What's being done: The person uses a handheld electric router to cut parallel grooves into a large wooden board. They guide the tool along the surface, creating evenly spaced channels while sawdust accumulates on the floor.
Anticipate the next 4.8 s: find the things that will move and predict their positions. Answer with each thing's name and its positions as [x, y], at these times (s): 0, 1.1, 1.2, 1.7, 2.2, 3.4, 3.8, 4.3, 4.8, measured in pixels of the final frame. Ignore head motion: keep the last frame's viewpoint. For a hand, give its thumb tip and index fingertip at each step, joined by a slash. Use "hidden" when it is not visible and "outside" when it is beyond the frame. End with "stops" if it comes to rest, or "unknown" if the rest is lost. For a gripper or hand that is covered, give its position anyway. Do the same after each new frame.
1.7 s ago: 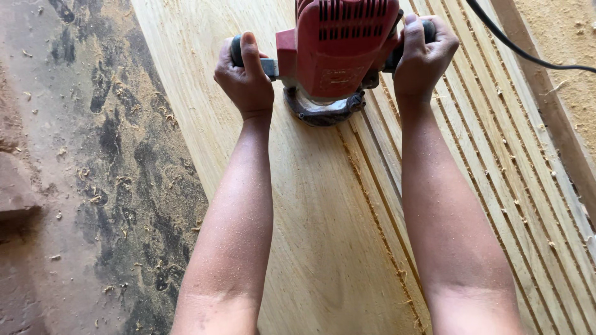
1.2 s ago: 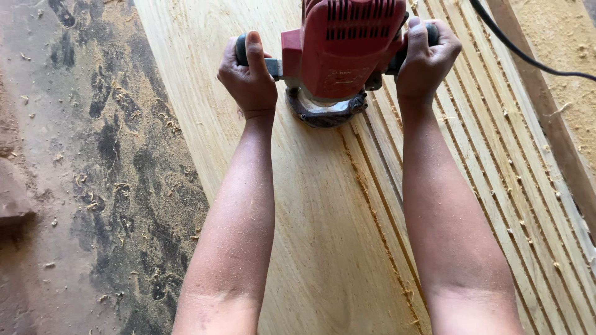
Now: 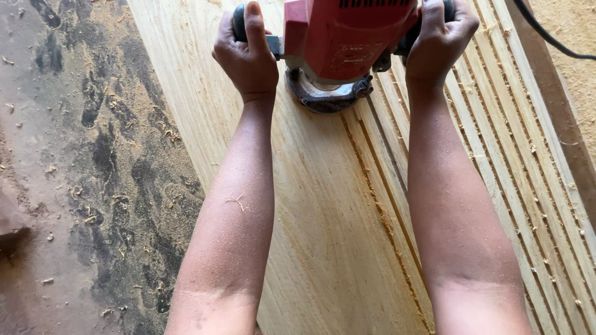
red electric router: [345, 45] [349, 41] [353, 38] [351, 30] [349, 31] [350, 29] [353, 29] [353, 30] [352, 14]
left hand: [251, 6]/[261, 26] [254, 0]/[264, 23] outside/[265, 20] outside/[265, 19] outside/[264, 17] outside/[264, 19] outside/[264, 19] outside/[269, 15] outside/[271, 16]
right hand: outside/[425, 20] outside/[431, 22] outside/[431, 17] outside/[426, 17] outside/[426, 18] outside/[425, 14] outside/[425, 14] outside/[429, 15] outside/[431, 5]

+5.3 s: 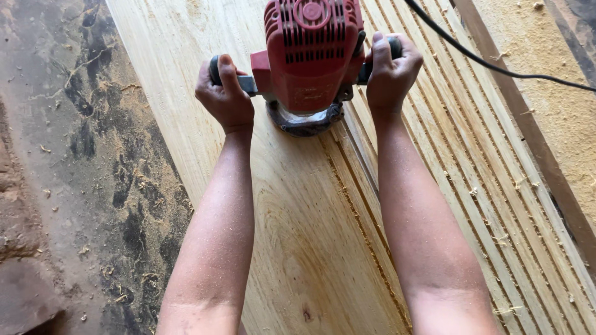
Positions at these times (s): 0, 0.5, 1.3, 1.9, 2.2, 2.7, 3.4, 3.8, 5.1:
red electric router: [309, 65] [306, 70] [309, 67] [308, 69] [308, 72] [306, 73] [305, 79] [303, 72] [300, 71]
left hand: [222, 55]/[235, 71] [219, 52]/[233, 66] [219, 48]/[232, 65] [218, 48]/[231, 62] [216, 50]/[230, 64] [215, 48]/[226, 62] [212, 45]/[223, 63] [205, 42]/[221, 54] [207, 47]/[222, 62]
right hand: [380, 34]/[372, 53] [380, 31]/[373, 51] [380, 31]/[372, 53] [380, 29]/[372, 53] [382, 30]/[372, 52] [385, 29]/[379, 51] [396, 30]/[387, 50] [390, 25]/[385, 43] [389, 32]/[385, 45]

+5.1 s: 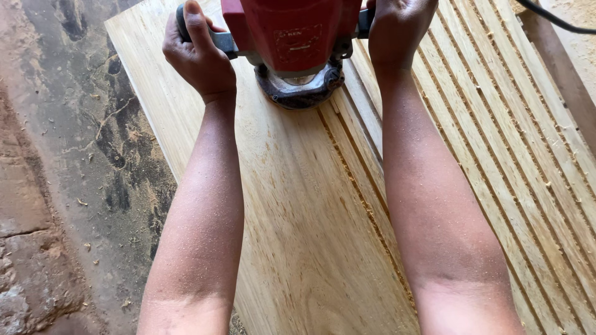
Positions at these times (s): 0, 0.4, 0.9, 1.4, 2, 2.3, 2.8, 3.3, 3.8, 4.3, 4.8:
left hand: [187, 7]/[209, 31] [186, 7]/[206, 30] [186, 9]/[207, 30] [191, 14]/[209, 37] [205, 15]/[208, 37] [209, 15]/[209, 39] [196, 11]/[195, 38] [191, 15]/[192, 35] [192, 15]/[192, 29] [192, 10]/[191, 24] [190, 11]/[189, 25]
right hand: outside outside outside outside/[380, 1] outside outside/[387, 11] unknown

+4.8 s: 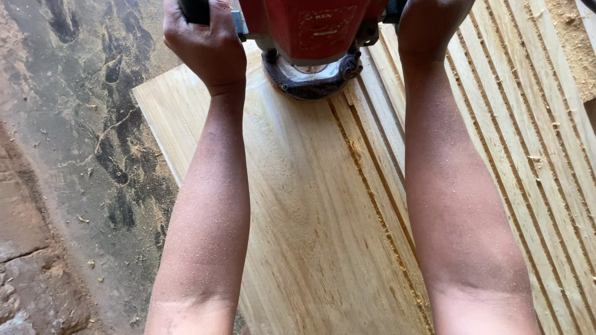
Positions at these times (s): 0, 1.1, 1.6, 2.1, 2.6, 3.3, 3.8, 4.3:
left hand: outside/[208, 7] outside/[210, 8] outside/[211, 9] outside/[211, 15] outside/[213, 21] outside/[214, 24] unknown

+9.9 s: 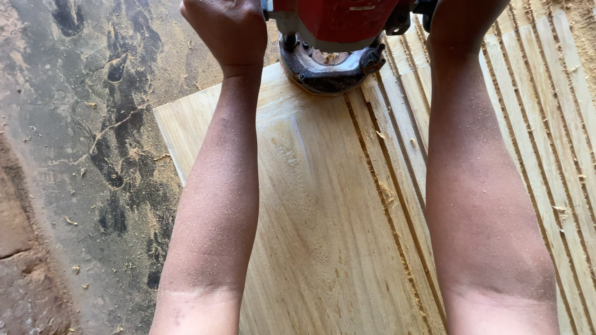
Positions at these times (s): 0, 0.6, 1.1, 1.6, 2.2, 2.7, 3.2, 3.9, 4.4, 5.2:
red electric router: [339, 25] [341, 24] [346, 11] outside outside outside outside [354, 1] outside outside

